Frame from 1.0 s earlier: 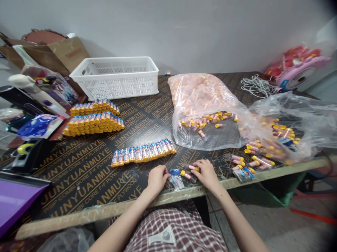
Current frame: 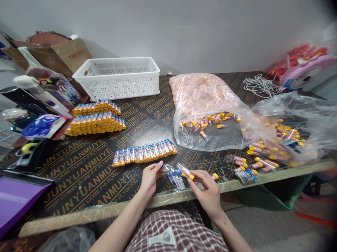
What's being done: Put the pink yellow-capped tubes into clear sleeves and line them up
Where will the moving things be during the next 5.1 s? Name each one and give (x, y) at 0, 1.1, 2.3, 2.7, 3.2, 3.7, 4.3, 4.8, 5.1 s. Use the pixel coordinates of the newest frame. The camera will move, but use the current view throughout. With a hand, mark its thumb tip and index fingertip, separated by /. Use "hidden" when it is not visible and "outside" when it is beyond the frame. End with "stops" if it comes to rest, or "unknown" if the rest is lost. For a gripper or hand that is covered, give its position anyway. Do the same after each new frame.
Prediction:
pink yellow-capped tube: (185, 171) (180, 183) (134, 152) hidden hidden hidden hidden hidden hidden
pink yellow-capped tube: (186, 176) (186, 176) (186, 176) (186, 176) (195, 170) (186, 169) (181, 173) (174, 176) (177, 178)
clear sleeve with blue print: (168, 169) (177, 178) (134, 150) hidden hidden hidden hidden hidden hidden
clear sleeve with blue print: hidden hidden hidden hidden (172, 174) (168, 168) (170, 167) (169, 169) (175, 174)
left hand: (164, 162)/(163, 166) (180, 178)/(179, 177) (138, 150)/(131, 151) (170, 172)/(165, 171) (170, 175)/(170, 176) (169, 170)/(165, 165) (165, 162)/(164, 167) (171, 167)/(167, 164) (178, 172)/(177, 175)
right hand: (192, 180)/(190, 174) (184, 191)/(180, 166) (190, 177)/(193, 159) (192, 174)/(191, 165) (192, 171)/(188, 161) (193, 178)/(190, 171) (187, 182)/(183, 173) (182, 184)/(176, 176) (183, 184)/(184, 163)

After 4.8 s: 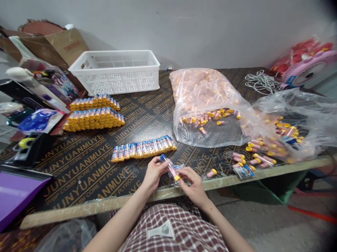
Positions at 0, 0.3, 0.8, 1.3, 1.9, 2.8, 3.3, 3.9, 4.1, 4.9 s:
pink yellow-capped tube: (173, 172) (176, 174) (179, 178) (178, 177) (128, 150) hidden hidden hidden hidden hidden
pink yellow-capped tube: (211, 174) (211, 174) (211, 174) (211, 174) (212, 172) (208, 165) (198, 164) (188, 162) (185, 163) (173, 170)
clear sleeve with blue print: (168, 165) (175, 169) (178, 175) (177, 173) (127, 147) hidden hidden hidden hidden hidden
clear sleeve with blue print: hidden hidden hidden hidden hidden (179, 168) (176, 167) (167, 162) stops
left hand: (170, 162)/(166, 160) (177, 168)/(176, 170) (179, 172)/(179, 175) (179, 171)/(178, 175) (129, 145)/(124, 149) (183, 169)/(176, 166) (174, 173)/(172, 173) (166, 163)/(166, 163) (163, 159)/(163, 161) (168, 160)/(165, 157)
right hand: (181, 179)/(175, 171) (182, 179)/(183, 158) (183, 187)/(181, 161) (181, 186)/(181, 160) (208, 173)/(205, 165) (203, 164)/(200, 158) (196, 164)/(198, 162) (192, 167)/(191, 160) (191, 172)/(190, 164) (183, 179)/(176, 174)

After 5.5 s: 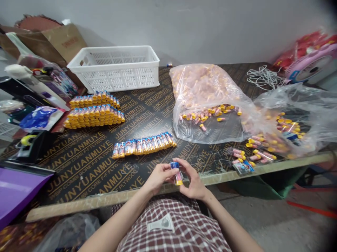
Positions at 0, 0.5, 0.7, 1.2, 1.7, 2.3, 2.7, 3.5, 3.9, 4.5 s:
pink yellow-capped tube: (177, 175) (178, 175) (177, 175) (121, 147) hidden hidden hidden hidden hidden hidden
clear sleeve with blue print: (176, 171) (176, 171) (176, 171) (120, 144) hidden hidden hidden hidden hidden hidden
clear sleeve with blue print: hidden hidden hidden hidden hidden hidden hidden hidden (175, 166) (167, 162)
left hand: (179, 170)/(179, 172) (180, 171)/(180, 173) (180, 171)/(180, 173) (128, 143)/(123, 147) unknown
right hand: (182, 184)/(177, 160) (182, 185)/(179, 160) (181, 185)/(179, 159) (188, 169)/(194, 149) (245, 144)/(253, 139) (223, 136)/(230, 132) (200, 142)/(203, 137) (210, 143)/(210, 137) (192, 147)/(188, 141) (188, 158)/(187, 152)

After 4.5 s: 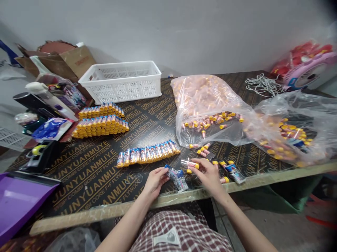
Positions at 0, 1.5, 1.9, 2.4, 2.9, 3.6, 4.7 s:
pink yellow-capped tube: (190, 164) (184, 171) (181, 173) (178, 181) (179, 182) (176, 182) hidden
clear sleeve with blue print: (171, 171) (166, 167) (168, 167) (176, 176) (178, 179) (175, 178) hidden
left hand: (170, 169)/(168, 170) (165, 164)/(163, 167) (163, 163)/(163, 168) (177, 171)/(178, 173) (182, 177)/(180, 179) (178, 174)/(174, 178) (185, 179)/(178, 177)
right hand: (192, 166)/(191, 161) (191, 181)/(188, 171) (188, 183)/(183, 173) (184, 186)/(182, 165) (184, 192)/(180, 166) (180, 191)/(182, 163) (190, 169)/(191, 158)

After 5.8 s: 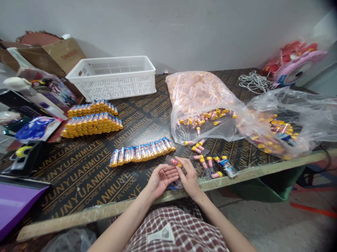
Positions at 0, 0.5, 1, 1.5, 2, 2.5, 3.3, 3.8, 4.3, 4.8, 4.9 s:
pink yellow-capped tube: (176, 163) (177, 161) (180, 162) (174, 169) (170, 171) (176, 178) (171, 167) (167, 141) hidden hidden hidden
clear sleeve with blue print: (174, 186) (172, 192) (160, 162) (158, 163) (162, 163) (175, 174) (169, 163) (165, 139) hidden hidden hidden
left hand: (170, 166)/(175, 167) (174, 189)/(171, 188) (160, 160)/(160, 161) (157, 156)/(156, 160) (167, 163)/(165, 162) (179, 174)/(179, 176) (174, 162)/(174, 167) (170, 138)/(163, 132) (173, 169)/(170, 170) (170, 173)/(168, 171) (169, 172)/(167, 172)
right hand: (179, 167)/(175, 157) (180, 165)/(180, 155) (186, 169)/(184, 163) (181, 180)/(176, 171) (180, 180)/(173, 173) (181, 187)/(176, 163) (177, 175)/(181, 150) (178, 144)/(176, 137) (178, 145)/(176, 140) (197, 157)/(194, 152) (197, 157)/(194, 153)

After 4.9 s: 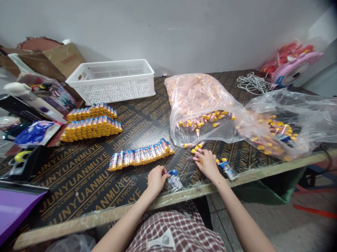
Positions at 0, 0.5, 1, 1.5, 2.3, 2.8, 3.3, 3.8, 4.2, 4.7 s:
pink yellow-capped tube: (197, 159) (186, 164) (182, 168) (171, 172) (176, 182) (176, 182) (158, 151) (160, 149) hidden hidden
pink yellow-capped tube: (189, 146) (189, 146) (189, 146) (189, 146) (189, 146) (189, 146) (189, 146) (188, 153) (196, 160) (190, 165)
clear sleeve with blue print: hidden (171, 174) (166, 168) (166, 167) (175, 177) (175, 178) (156, 148) (158, 146) hidden hidden
left hand: (169, 175)/(167, 176) (167, 173)/(165, 174) (162, 163)/(162, 166) (161, 161)/(164, 164) (179, 178)/(178, 179) (179, 177)/(178, 178) (168, 149)/(160, 144) (165, 145)/(160, 146) (168, 174)/(166, 175) (167, 174)/(165, 176)
right hand: (196, 159)/(194, 156) (187, 165)/(185, 161) (189, 177)/(186, 169) (182, 181)/(176, 173) (181, 191)/(178, 164) (182, 191)/(178, 163) (182, 157)/(185, 142) (189, 156)/(186, 152) (193, 161)/(193, 153) (189, 168)/(187, 163)

